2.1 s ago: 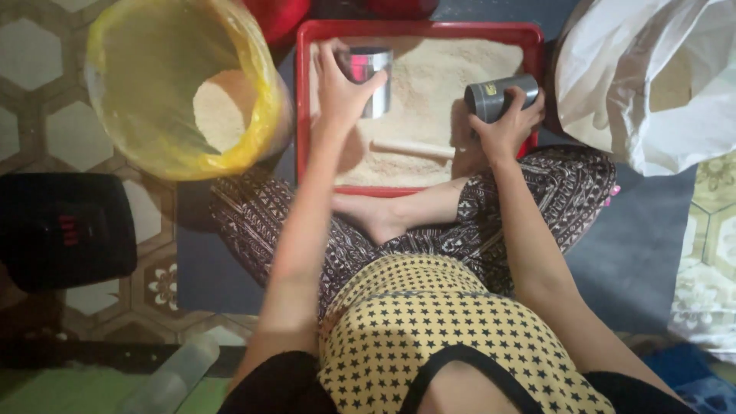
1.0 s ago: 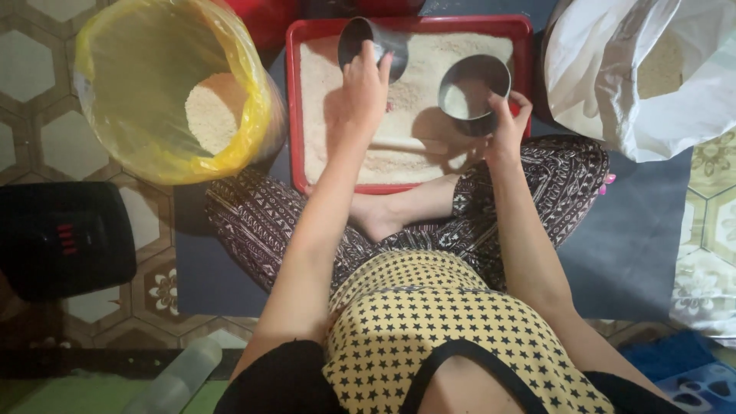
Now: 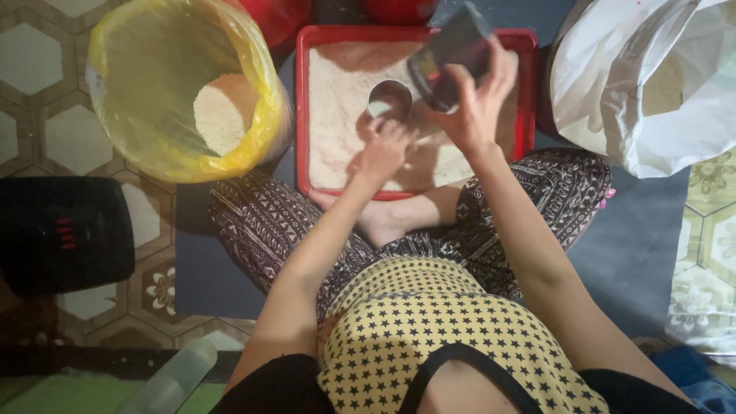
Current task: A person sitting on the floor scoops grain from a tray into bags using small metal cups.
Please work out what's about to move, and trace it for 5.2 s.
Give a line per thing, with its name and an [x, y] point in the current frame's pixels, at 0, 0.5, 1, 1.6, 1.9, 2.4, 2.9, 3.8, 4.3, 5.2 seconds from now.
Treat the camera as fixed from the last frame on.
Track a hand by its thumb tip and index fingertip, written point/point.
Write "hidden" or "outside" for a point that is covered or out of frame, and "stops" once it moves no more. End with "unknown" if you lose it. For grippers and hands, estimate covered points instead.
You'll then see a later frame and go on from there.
small shiny steel cup: [390, 101] [391, 98] [373, 101] [179, 63] [97, 77] [376, 81] [409, 114] [393, 105] [393, 105] [374, 103]
larger dark gray metal cup: [451, 58] [507, 101] [500, 110] [492, 107] [491, 110] [502, 103] [471, 108] [439, 64] [486, 76] [498, 112]
white leveling stick: [423, 139] [423, 145] [423, 145] [423, 145] [423, 145] [423, 145] [423, 145] [438, 150] [430, 116] [418, 142]
left hand: [409, 140]/[413, 127] [419, 121]/[411, 99] [400, 118]/[365, 112] [171, 72]/[164, 30] [211, 68]/[209, 30] [392, 77]/[343, 54] [412, 111]/[393, 109] [397, 132]/[395, 120] [417, 124]/[411, 110] [401, 126]/[350, 89]
right hand: [431, 94]/[448, 66] [470, 115]/[511, 94] [468, 121]/[511, 98] [470, 116]/[508, 93] [470, 117]/[508, 95] [477, 119]/[516, 92] [455, 117]/[494, 103] [419, 108]/[438, 70] [448, 109]/[484, 78] [473, 124]/[511, 99]

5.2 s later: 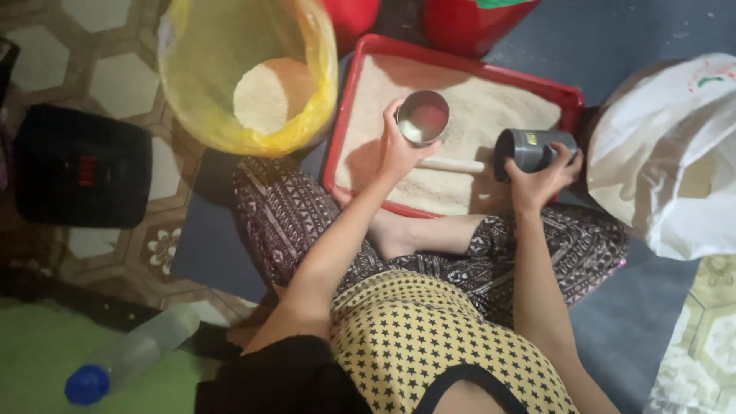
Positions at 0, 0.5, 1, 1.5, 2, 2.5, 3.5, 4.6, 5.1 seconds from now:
small shiny steel cup: [422, 117] [243, 48] [314, 33] [420, 100] [453, 136] [434, 111] [432, 123] [417, 123] [414, 96]
larger dark gray metal cup: [535, 154] [526, 150] [533, 153] [546, 135] [506, 140] [522, 138] [531, 99] [535, 152] [532, 149]
white leveling stick: [446, 164] [446, 164] [446, 164] [446, 164] [446, 164] [446, 164] [469, 156] [453, 166] [453, 166]
left hand: [442, 144]/[403, 99] [231, 66]/[250, 8] [290, 31]/[294, 18] [431, 110]/[408, 97] [461, 136]/[446, 129] [440, 132]/[438, 126] [456, 158]/[460, 144] [439, 148]/[391, 96] unknown
right hand: [508, 160]/[551, 145] [504, 157]/[546, 142] [509, 159]/[552, 145] [512, 150]/[554, 129] [481, 147]/[523, 135] [524, 146]/[558, 137] [497, 131]/[528, 101] [504, 155]/[547, 142] [504, 155]/[545, 139]

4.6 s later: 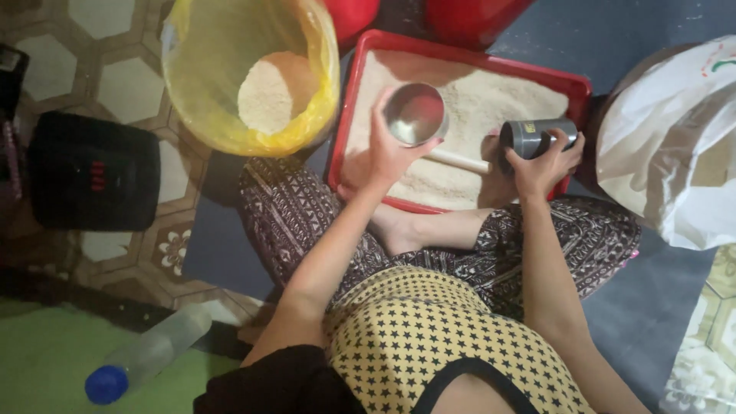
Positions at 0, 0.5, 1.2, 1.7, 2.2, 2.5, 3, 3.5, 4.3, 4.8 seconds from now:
small shiny steel cup: [415, 115] [411, 87] [404, 39] [416, 88] [447, 117] [444, 100] [439, 111] [439, 111] [435, 112] [310, 58]
larger dark gray metal cup: [537, 140] [535, 137] [535, 130] [546, 111] [508, 144] [529, 130] [492, 77] [535, 113] [537, 133] [537, 137]
right hand: [505, 144]/[550, 130] [506, 145]/[547, 127] [508, 145]/[546, 123] [510, 130]/[545, 106] [508, 145]/[545, 139] [522, 138]/[562, 126] [465, 112]/[493, 76] [499, 131]/[530, 114] [505, 146]/[545, 127] [510, 149]/[545, 127]

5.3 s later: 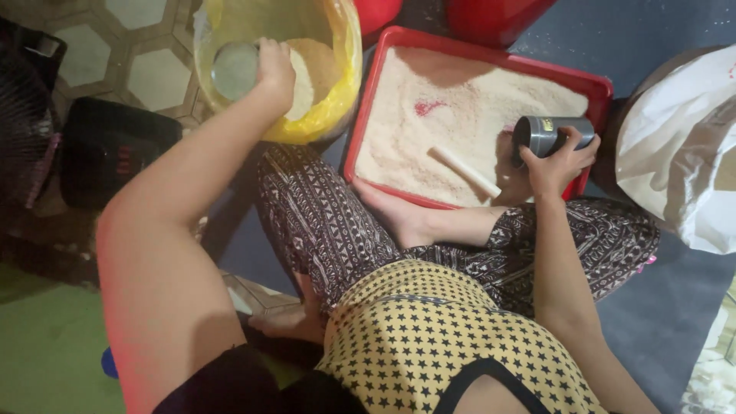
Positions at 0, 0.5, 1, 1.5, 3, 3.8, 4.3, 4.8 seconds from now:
small shiny steel cup: [239, 70] [424, 71] [449, 113] [464, 108] [459, 113] [433, 90] [270, 46] [327, 68]
larger dark gray metal cup: [553, 138] [556, 136] [543, 131] [541, 139] [572, 108] [549, 136] stops
white leveling stick: [465, 171] [465, 171] [465, 171] [465, 171] [485, 130] [460, 171] stops
left hand: [274, 71]/[273, 56] [433, 77]/[412, 29] [464, 113]/[449, 116] [457, 92]/[449, 92] [459, 138]/[469, 119] [455, 122]/[401, 65] [269, 72]/[259, 40] unknown
right hand: [525, 149]/[563, 128] [526, 152]/[566, 127] [507, 142]/[548, 127] [557, 146]/[575, 144] [518, 129]/[571, 107] [518, 157]/[551, 129] stops

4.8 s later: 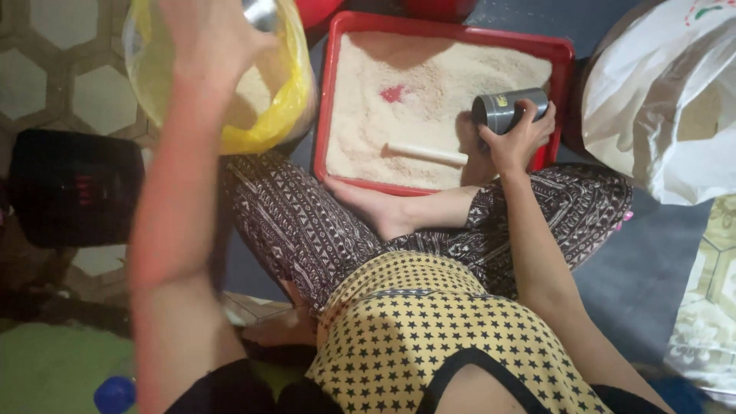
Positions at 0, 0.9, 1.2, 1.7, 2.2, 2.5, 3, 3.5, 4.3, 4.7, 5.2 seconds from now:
small shiny steel cup: [276, 63] [382, 93] [435, 113] [423, 101] [422, 107] [422, 107] [420, 97] [233, 61] [185, 57] [401, 99] [426, 107]
larger dark gray metal cup: [511, 112] [525, 102] [487, 116] [494, 90] [456, 62] [523, 62] [526, 111] [523, 115] [520, 117] [475, 91] [504, 102]
white leveling stick: [425, 153] [425, 153] [425, 153] [425, 153] [434, 147] [436, 83] [443, 149] stops
right hand: [484, 130]/[519, 102] [492, 126]/[520, 97] [462, 126]/[502, 107] [468, 111]/[514, 82] [436, 105]/[442, 72] [483, 99]/[516, 59] [494, 131]/[528, 107] [498, 131]/[532, 104] [495, 131]/[528, 105] [458, 121]/[474, 88] [473, 127]/[503, 97]

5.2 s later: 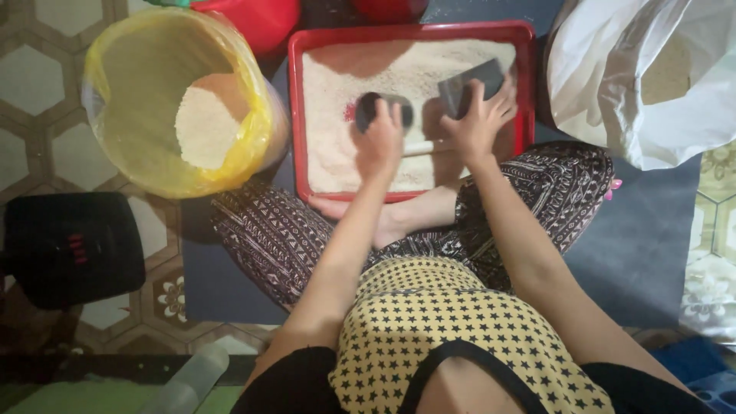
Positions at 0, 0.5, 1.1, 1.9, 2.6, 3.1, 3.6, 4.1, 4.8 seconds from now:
small shiny steel cup: [383, 113] [358, 89] [378, 102] [378, 102] [349, 113] [136, 103] [121, 114] [268, 118] [347, 80]
larger dark gray metal cup: [471, 89] [449, 98] [409, 57] [505, 64] [486, 100] [484, 96] [490, 97] [473, 49] [484, 70]
white leveling stick: [423, 147] [423, 147] [461, 110] [417, 94] [416, 127] stops
left hand: [397, 105]/[392, 112] [377, 91]/[369, 86] [427, 116]/[424, 101] [401, 108]/[400, 94] [373, 133]/[338, 128] [111, 75]/[130, 54] [198, 129]/[151, 95] [278, 112]/[238, 67] [364, 100]/[337, 70]
right hand: [445, 118]/[470, 84] [451, 103]/[481, 84] [396, 104]/[397, 68] [474, 101]/[507, 67] [460, 117]/[495, 92] [464, 117]/[491, 88] [467, 120]/[496, 90] [444, 74]/[473, 44] [474, 111]/[475, 75]

